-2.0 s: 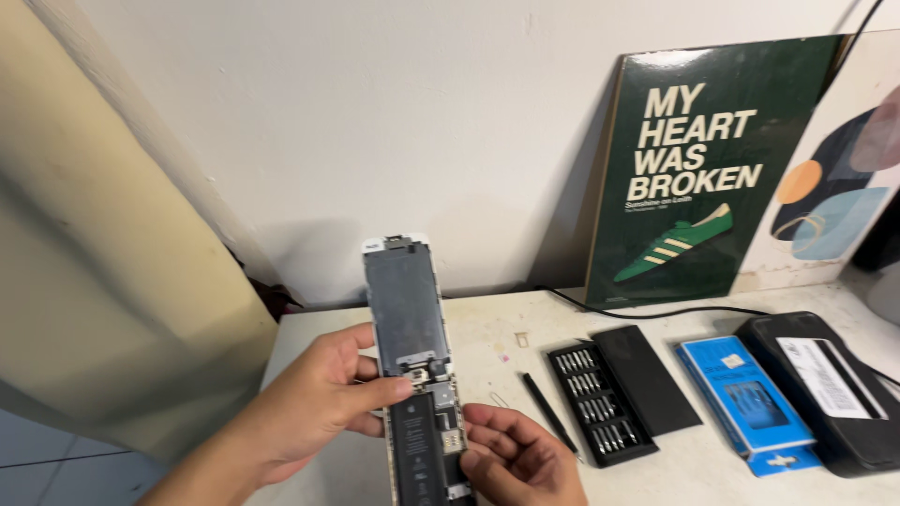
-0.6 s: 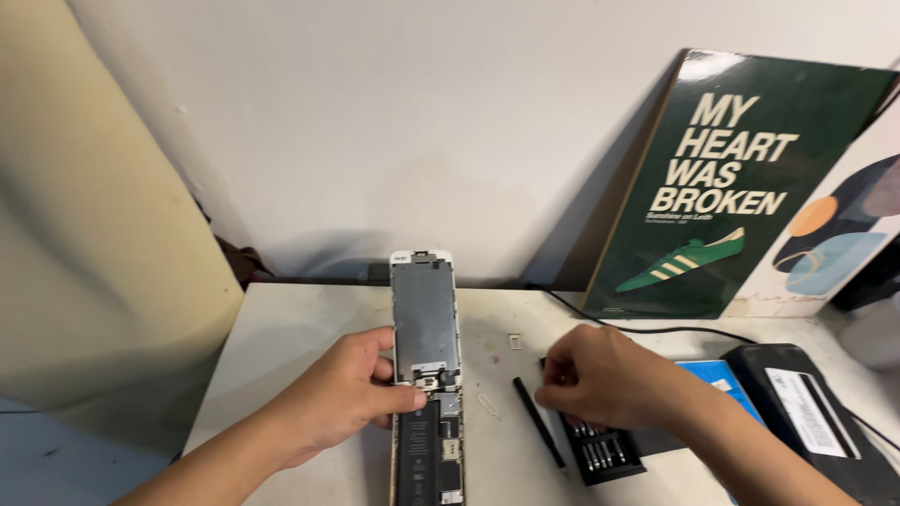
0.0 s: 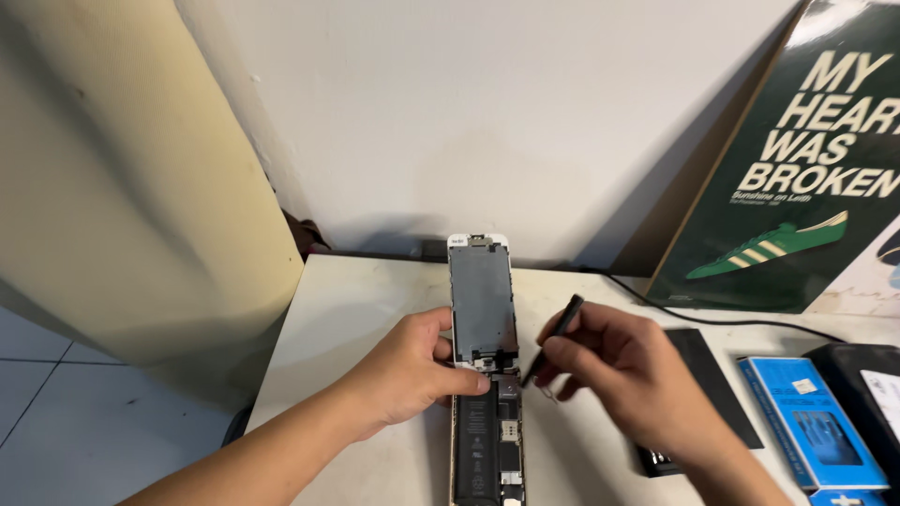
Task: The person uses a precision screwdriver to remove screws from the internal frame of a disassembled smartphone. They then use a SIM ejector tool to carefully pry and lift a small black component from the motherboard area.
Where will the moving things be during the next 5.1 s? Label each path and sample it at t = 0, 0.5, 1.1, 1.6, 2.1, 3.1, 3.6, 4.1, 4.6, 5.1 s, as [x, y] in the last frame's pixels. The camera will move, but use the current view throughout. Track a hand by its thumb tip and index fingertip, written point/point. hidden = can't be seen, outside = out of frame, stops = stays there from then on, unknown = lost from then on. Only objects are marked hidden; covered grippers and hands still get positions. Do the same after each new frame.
black precision screwdriver: [551, 342] [532, 367] [534, 361] [573, 351] [552, 367] [554, 366] [559, 359] [554, 354] stops
left hand: [484, 385]/[488, 342] [485, 383]/[488, 338] [485, 383]/[490, 338] [482, 385]/[484, 342] [476, 402]/[471, 363] [466, 395]/[445, 327] [468, 393]/[437, 307] [467, 437]/[459, 403] [462, 448]/[474, 398] [464, 448]/[473, 399]
right hand: [554, 344]/[544, 352] [528, 398]/[519, 377] [523, 383]/[517, 370] [575, 352]/[564, 350] [550, 365]/[544, 369] [552, 361]/[547, 367] [557, 354]/[551, 359] [548, 359]/[544, 351] [541, 363]/[539, 358] [539, 360]/[535, 357]

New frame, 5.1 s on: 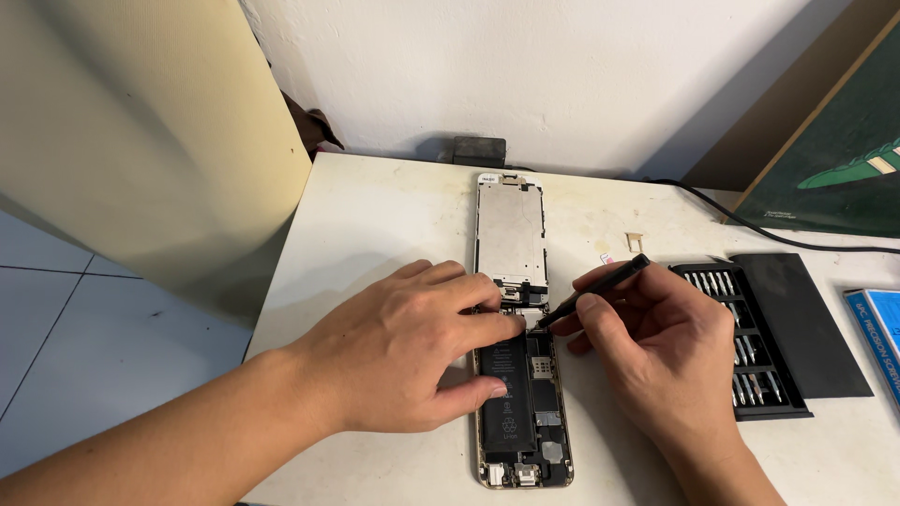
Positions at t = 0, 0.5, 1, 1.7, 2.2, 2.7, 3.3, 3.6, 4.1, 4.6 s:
black precision screwdriver: [591, 292] [588, 293] [588, 293] [611, 287] [612, 285] [653, 290] [723, 269] [718, 272] [711, 271] [710, 267]
left hand: [494, 395]/[505, 339] [495, 398]/[509, 342] [494, 398]/[507, 344] [520, 326]/[519, 319] [532, 328]/[532, 322] [545, 316]/[537, 311] [583, 287]/[576, 277] [578, 289]/[573, 285] [580, 289]/[579, 282] [581, 288]/[580, 282]
right hand: [587, 296]/[580, 293] [584, 298]/[579, 291] [585, 299]/[581, 296] [611, 288]/[601, 287] [616, 283]/[604, 288] [662, 290]/[648, 276] [678, 268]/[702, 247] [667, 272]/[697, 251] [667, 273]/[687, 255] [668, 275]/[689, 253]

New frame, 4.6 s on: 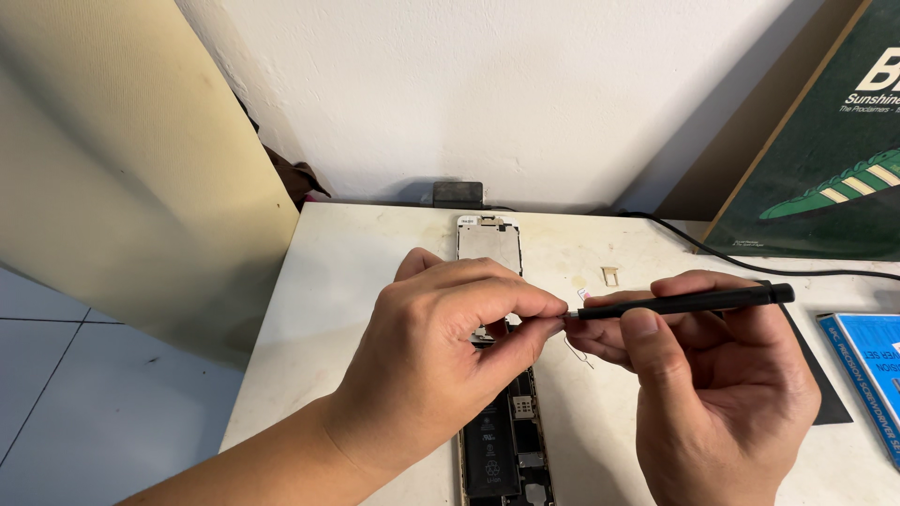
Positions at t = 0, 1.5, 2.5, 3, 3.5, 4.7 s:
black precision screwdriver: [681, 302] [649, 301] [649, 301] [657, 300] [659, 305] [636, 321]
left hand: [555, 329]/[553, 323] [555, 332]/[541, 329] [549, 330]/[547, 312] [555, 326]/[549, 316] [561, 327]/[550, 318] [501, 381]/[500, 352]
right hand: [641, 310]/[661, 288] [642, 310]/[645, 288] [638, 309]/[644, 289] [645, 308]/[651, 288] [644, 312]/[648, 293] [618, 325]/[626, 306]

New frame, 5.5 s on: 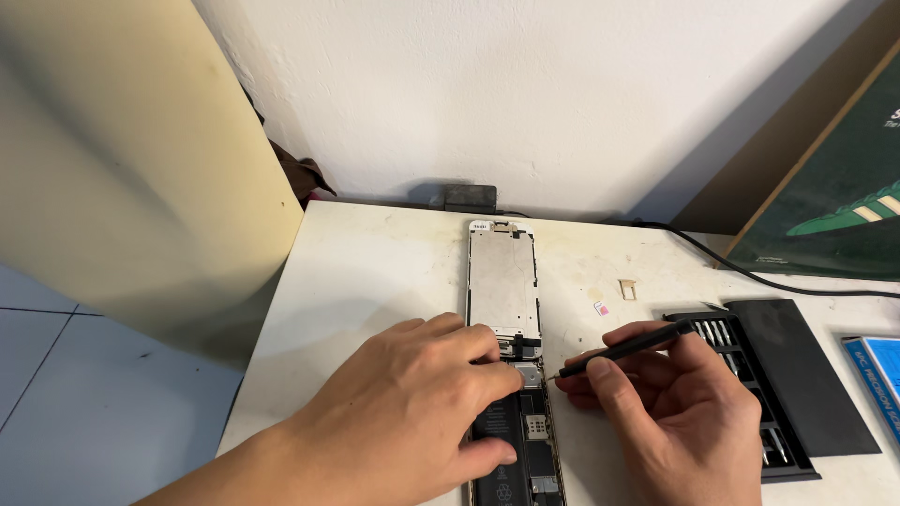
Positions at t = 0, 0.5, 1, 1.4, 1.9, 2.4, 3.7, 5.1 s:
black precision screwdriver: [623, 350] [614, 355] [615, 355] [610, 354] [609, 353] [607, 356] [558, 347] [565, 347]
left hand: [501, 461]/[507, 388] [505, 462]/[511, 396] [506, 464]/[486, 386] [506, 462]/[515, 389] [505, 460]/[514, 389] [504, 462]/[516, 391] [502, 463]/[523, 402] [552, 374]/[570, 348]
right hand: [599, 362]/[608, 336] [593, 372]/[601, 347] [592, 370]/[601, 345] [589, 372]/[599, 345] [586, 373]/[596, 347] [584, 375]/[596, 345] [564, 370]/[562, 320] [576, 369]/[603, 335]

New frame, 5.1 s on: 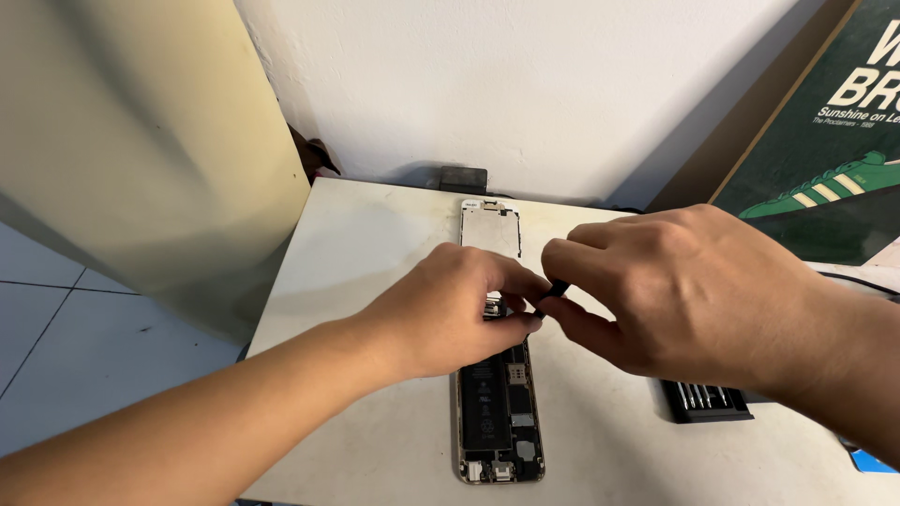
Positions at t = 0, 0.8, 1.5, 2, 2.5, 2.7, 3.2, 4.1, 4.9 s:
left hand: [536, 322]/[553, 303] [543, 339]/[541, 301] [545, 334]/[532, 305] [538, 330]/[545, 311] [536, 326]/[545, 317] [542, 339]/[540, 316] [536, 335]/[547, 314] [487, 380]/[498, 357] [490, 377]/[509, 348]
right hand: [557, 318]/[581, 289] [536, 303]/[578, 283] [557, 319]/[574, 284] [561, 317]/[552, 299] [562, 314]/[546, 292] [563, 323]/[572, 300] [564, 325]/[574, 301] [554, 305]/[579, 292] [545, 322]/[563, 302]

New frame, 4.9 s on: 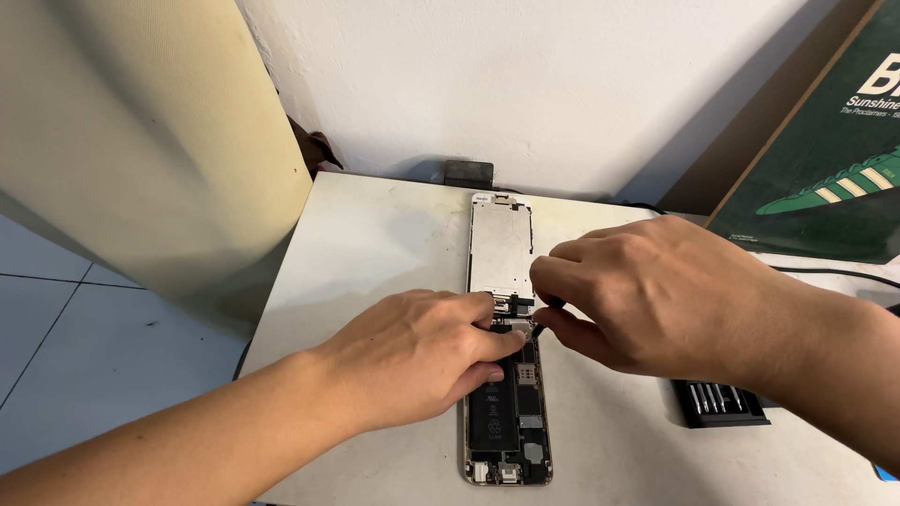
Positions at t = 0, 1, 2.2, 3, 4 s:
right hand: [552, 323]/[572, 304] [553, 311]/[556, 287] [536, 323]/[578, 306] [540, 333]/[566, 315] [587, 322]/[563, 308]

